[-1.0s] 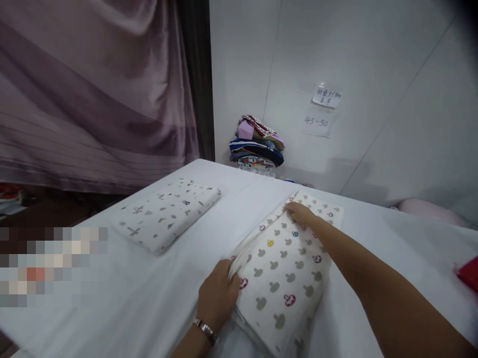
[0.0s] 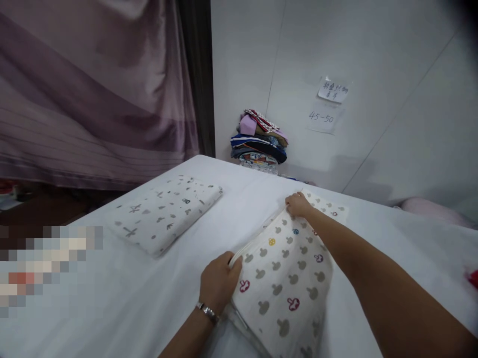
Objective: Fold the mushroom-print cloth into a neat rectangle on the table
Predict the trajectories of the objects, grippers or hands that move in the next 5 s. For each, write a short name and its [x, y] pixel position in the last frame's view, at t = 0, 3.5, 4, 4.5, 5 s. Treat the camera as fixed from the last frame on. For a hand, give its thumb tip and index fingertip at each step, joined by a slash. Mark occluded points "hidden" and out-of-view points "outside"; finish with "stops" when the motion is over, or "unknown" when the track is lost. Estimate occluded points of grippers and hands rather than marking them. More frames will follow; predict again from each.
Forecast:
mushroom-print cloth: [288, 265] [264, 263] [264, 265] [266, 262] [270, 268]
left hand: [238, 258]/[236, 268] [204, 248]/[201, 254] [203, 252]/[201, 255] [206, 248]/[202, 257] [209, 251]/[200, 263]
right hand: [289, 207]/[286, 207] [309, 205]/[310, 201] [305, 205]/[306, 199] [299, 220]/[299, 210] [291, 237]/[291, 224]

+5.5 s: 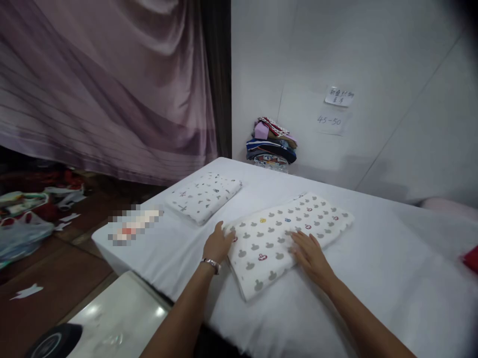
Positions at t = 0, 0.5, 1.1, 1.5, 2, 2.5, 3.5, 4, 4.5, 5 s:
left hand: [233, 232]/[223, 222] [234, 233]/[222, 227] [239, 247]/[230, 239] [251, 273]/[247, 259] [245, 263]/[244, 256] [242, 249]/[242, 243] [237, 239]/[234, 236] [234, 257]/[224, 243] [240, 273]/[231, 249] [235, 252]/[237, 226]
right hand: [294, 250]/[289, 236] [307, 253]/[306, 239] [306, 253]/[305, 239] [306, 254]/[303, 242] [298, 260]/[292, 248] [279, 272]/[272, 257] [252, 276]/[249, 255] [243, 306]/[241, 270] [242, 296]/[240, 264] [243, 265]/[250, 236]

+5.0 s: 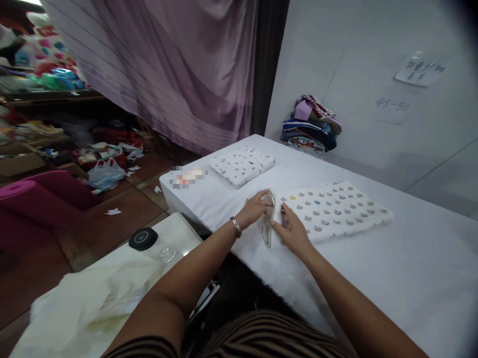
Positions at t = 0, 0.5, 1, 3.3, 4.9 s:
mushroom-print cloth: [317, 211] [317, 211] [317, 210] [321, 218] [327, 241]
left hand: [267, 210]/[271, 191] [268, 230]/[272, 231] [258, 208]/[258, 206] [276, 181]/[272, 182] [297, 204]/[301, 201]
right hand: [273, 221]/[281, 202] [276, 211]/[273, 198] [272, 212]/[267, 201] [411, 249]/[406, 247] unknown

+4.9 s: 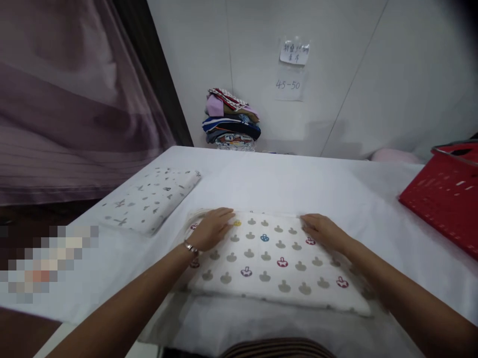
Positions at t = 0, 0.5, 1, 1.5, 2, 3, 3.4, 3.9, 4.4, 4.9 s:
left hand: [230, 226]/[235, 217] [238, 220]/[241, 213] [240, 214]/[236, 214] [232, 209]/[229, 214] [214, 209]/[210, 214] [214, 221]/[212, 209] [220, 234]/[217, 216] [210, 258]/[211, 235] [200, 249]/[199, 229] [208, 242]/[205, 224]

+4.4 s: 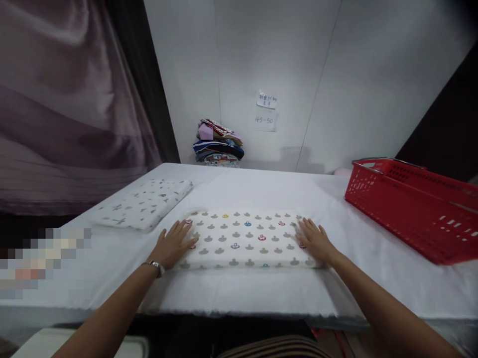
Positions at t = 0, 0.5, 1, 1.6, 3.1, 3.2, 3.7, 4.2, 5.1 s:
left hand: [196, 238]/[194, 224] [202, 235]/[198, 222] [202, 235]/[201, 222] [212, 221]/[205, 210] [216, 255]/[214, 237] [219, 257]/[216, 237] [204, 261]/[202, 242] [204, 229]/[201, 217] [229, 229]/[226, 219]
right hand: [297, 235]/[296, 223] [299, 211]/[300, 213] [301, 211]/[302, 212] [283, 218]/[285, 209] [266, 265]/[260, 243] [263, 266]/[258, 244] [267, 281]/[259, 258] [311, 265]/[303, 250] [309, 230]/[310, 237]

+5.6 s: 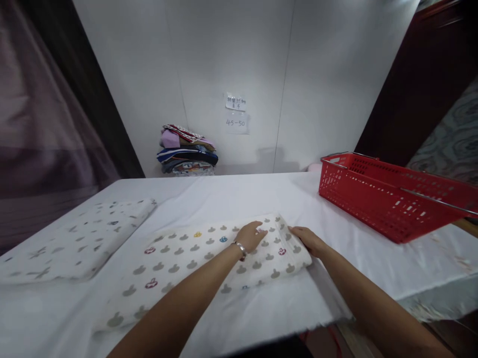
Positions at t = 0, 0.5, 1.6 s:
left hand: [266, 231]/[263, 224] [275, 207]/[274, 217] [275, 211]/[275, 212]
right hand: [288, 228]/[285, 233] [283, 215]/[281, 211] unknown

